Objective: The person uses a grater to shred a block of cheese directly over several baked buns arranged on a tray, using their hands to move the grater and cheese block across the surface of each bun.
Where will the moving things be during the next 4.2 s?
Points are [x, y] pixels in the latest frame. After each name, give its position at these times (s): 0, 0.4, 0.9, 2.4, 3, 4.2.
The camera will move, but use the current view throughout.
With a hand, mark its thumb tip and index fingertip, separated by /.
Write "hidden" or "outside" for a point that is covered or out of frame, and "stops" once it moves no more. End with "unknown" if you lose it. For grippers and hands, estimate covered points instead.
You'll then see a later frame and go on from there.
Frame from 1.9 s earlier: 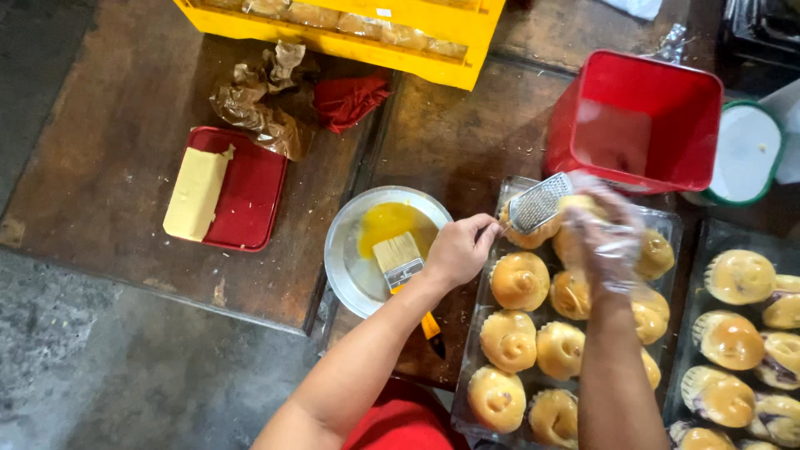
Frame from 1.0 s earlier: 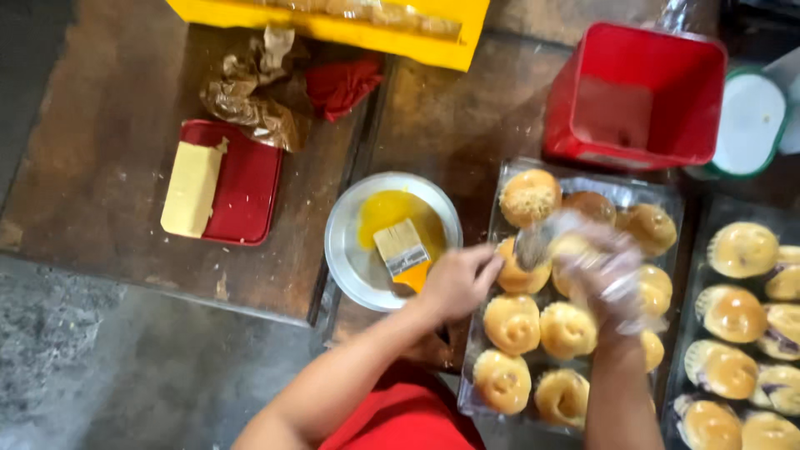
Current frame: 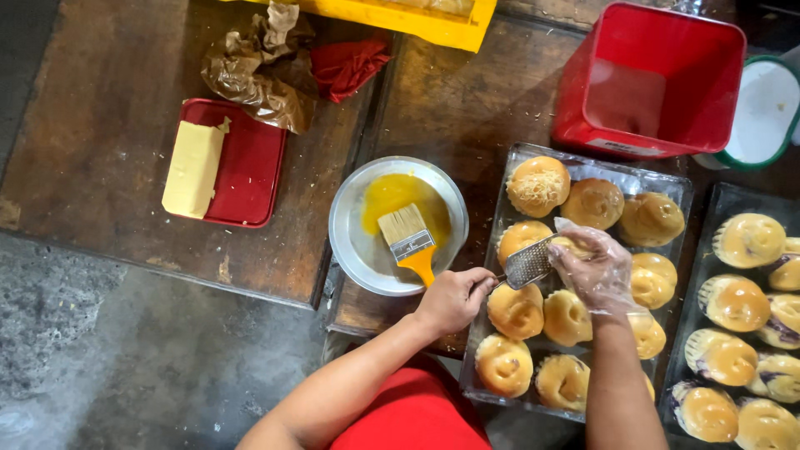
small metal grater: [530, 262] [529, 256] [527, 260] [531, 256] [556, 247] [519, 341]
small chunk of cheese: [569, 246] [539, 260] [558, 249] [564, 255] [620, 265] [533, 350]
left hand: [492, 284]/[495, 280] [493, 282]/[496, 278] [492, 283]/[496, 278] [490, 276]/[492, 274] [505, 269]/[506, 264] [490, 379]/[492, 372]
right hand: [551, 248]/[563, 231] [520, 267]/[535, 246] [539, 251]/[557, 232] [550, 255]/[569, 241] [607, 261]/[626, 247] [514, 359]/[514, 338]

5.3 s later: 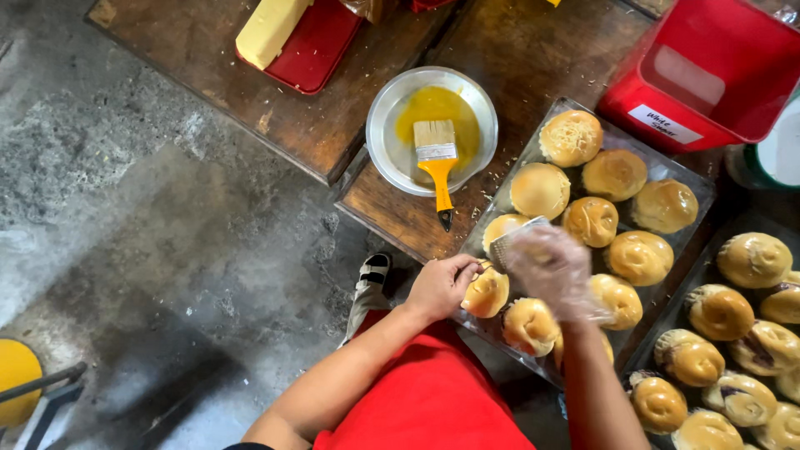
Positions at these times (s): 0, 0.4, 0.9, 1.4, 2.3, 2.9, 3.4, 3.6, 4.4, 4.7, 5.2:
small metal grater: [512, 241] [505, 249] [516, 251] [511, 243] [520, 250] [531, 231] [517, 247] [539, 233] [516, 275] [514, 296] [465, 297]
small chunk of cheese: [535, 251] [527, 247] [561, 239] [539, 244] [545, 256] [620, 258] [538, 246] [597, 243] [539, 278] [539, 291] [483, 310]
left hand: [476, 269]/[480, 266] [477, 269]/[481, 267] [476, 271]/[479, 271] [477, 264]/[480, 264] [480, 268]/[478, 269] [482, 251]/[485, 252] [483, 260]/[485, 261] [489, 248]/[492, 249] [484, 297]/[483, 298] [485, 317]/[484, 318] [434, 326]/[437, 325]
right hand: [510, 252]/[516, 235] [509, 252]/[515, 232] [534, 232]/[543, 221] [524, 238]/[535, 225] [524, 253]/[534, 240] [618, 268]/[626, 240] [536, 247]/[542, 229] [625, 238]/[607, 223] [541, 299]/[544, 260] [518, 300]/[526, 273] [470, 321]/[480, 299]

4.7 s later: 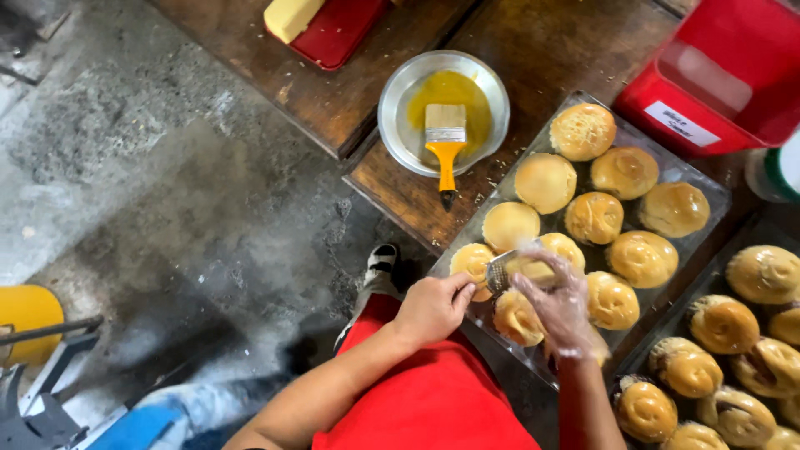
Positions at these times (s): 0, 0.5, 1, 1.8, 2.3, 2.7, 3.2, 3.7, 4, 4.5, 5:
small metal grater: [505, 270] [456, 267] [447, 265] [448, 293] [446, 292] [442, 294] [442, 292] [444, 293] [450, 290] [449, 292] [458, 288]
small chunk of cheese: [532, 270] [473, 281] [468, 286] [492, 282] [482, 278] [482, 278] [478, 279] [478, 286] [460, 299] [469, 295] [499, 274]
left hand: [474, 288]/[473, 290] [422, 291]/[426, 292] [411, 291]/[414, 293] [420, 317]/[425, 315] [416, 314]/[421, 313] [416, 315]/[421, 313] [417, 314]/[423, 313] [417, 315]/[422, 313] [418, 316]/[423, 312] stops
right hand: [510, 277]/[521, 252] [459, 291]/[471, 270] [451, 290]/[469, 272] [470, 285]/[484, 264] [462, 281]/[472, 262] [464, 280]/[474, 261] [456, 284]/[471, 262] [456, 289]/[467, 268] [442, 302]/[450, 283] [447, 296]/[457, 277] [477, 275]/[495, 255]

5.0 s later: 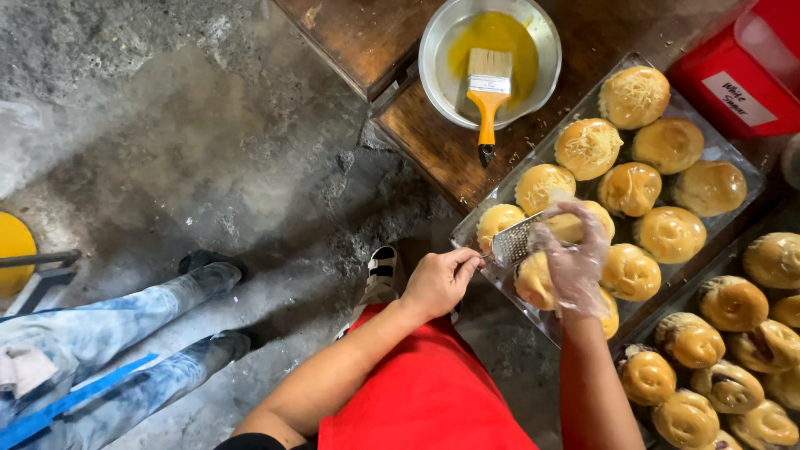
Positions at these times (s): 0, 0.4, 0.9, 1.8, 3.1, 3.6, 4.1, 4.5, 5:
small metal grater: [519, 240] [530, 238] [535, 225] [537, 219] [742, 104] [742, 98] [733, 101] [739, 98] [733, 96]
small chunk of cheese: [564, 228] [576, 240] [610, 250] [582, 237] [790, 91] [782, 90] [779, 93] [760, 97] [764, 98]
left hand: [477, 261]/[480, 259] [484, 255]/[486, 254] [482, 243]/[485, 245] [487, 235]/[488, 234] [692, 119]/[689, 127] [700, 114]/[695, 119] [691, 119]/[686, 124] [697, 116]/[693, 121] [692, 116]/[684, 124]
right hand: [538, 229]/[561, 208] [542, 238]/[570, 210] [592, 255]/[624, 231] [555, 241]/[578, 221] [762, 96]/outside [754, 91]/outside [747, 97]/[799, 61] [732, 101]/[773, 75] [740, 102]/[779, 79]

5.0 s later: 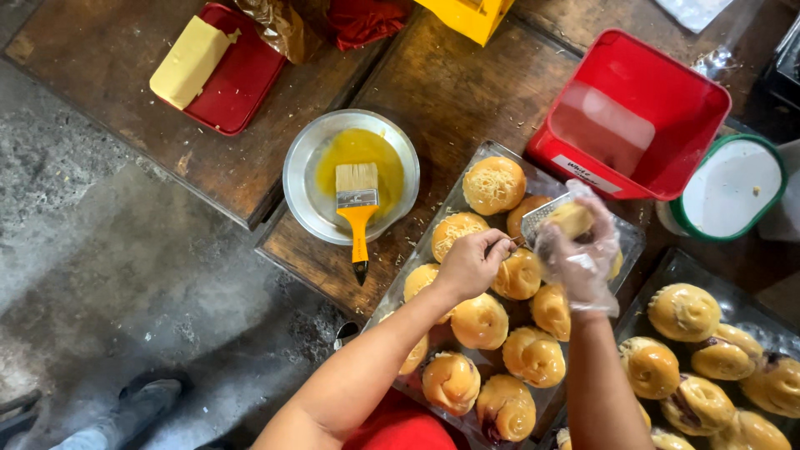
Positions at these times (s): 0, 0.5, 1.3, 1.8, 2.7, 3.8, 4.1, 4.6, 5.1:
small metal grater: [541, 220] [544, 219] [555, 218] [555, 227] [560, 209] [564, 205] [558, 217] [553, 222] [503, 290]
small chunk of cheese: [570, 220] [579, 255] [544, 267] [570, 258] [555, 263] [589, 265] [575, 272] [600, 283] [532, 285]
left hand: [508, 243]/[510, 246] [504, 237]/[507, 241] [507, 240]/[510, 245] [510, 244]/[513, 248] [509, 231]/[512, 237] [511, 223]/[513, 230] [513, 223]/[513, 227] [498, 229]/[499, 233] [467, 303]/[471, 303]
right hand: [550, 224]/[579, 201] [559, 260]/[579, 218] [527, 263]/[552, 211] [551, 269]/[582, 198] [540, 267]/[562, 208] [573, 255]/[626, 202] [554, 263]/[585, 226] [574, 277]/[614, 250] [509, 287]/[523, 268]

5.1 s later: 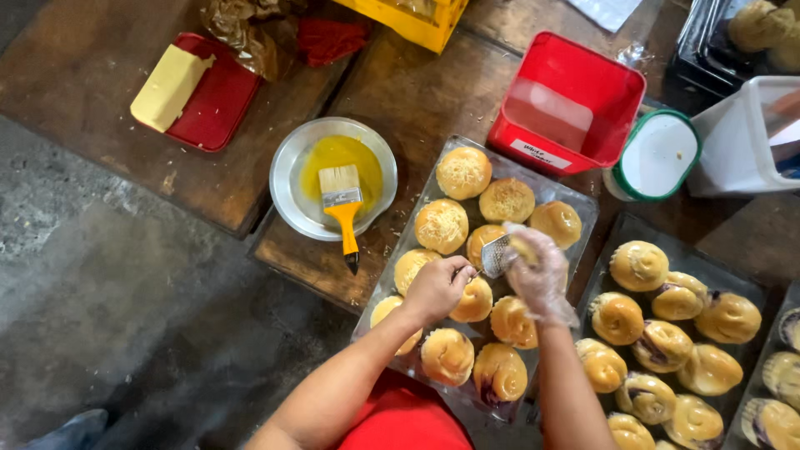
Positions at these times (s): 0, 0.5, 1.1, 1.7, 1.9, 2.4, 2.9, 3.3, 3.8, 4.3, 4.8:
small metal grater: [499, 255] [494, 261] [494, 254] [502, 244] [498, 246] [496, 250] [500, 253] [496, 252] [495, 250] [496, 247] [504, 238]
right hand: [503, 253]/[513, 234] [508, 259]/[507, 243] [502, 262]/[504, 243] [505, 268]/[522, 240] [496, 267]/[513, 242] [501, 257]/[519, 232] [525, 245]/[544, 226] [505, 253]/[519, 227] [506, 253]/[522, 228] [498, 246]/[514, 219] [509, 246]/[523, 221]

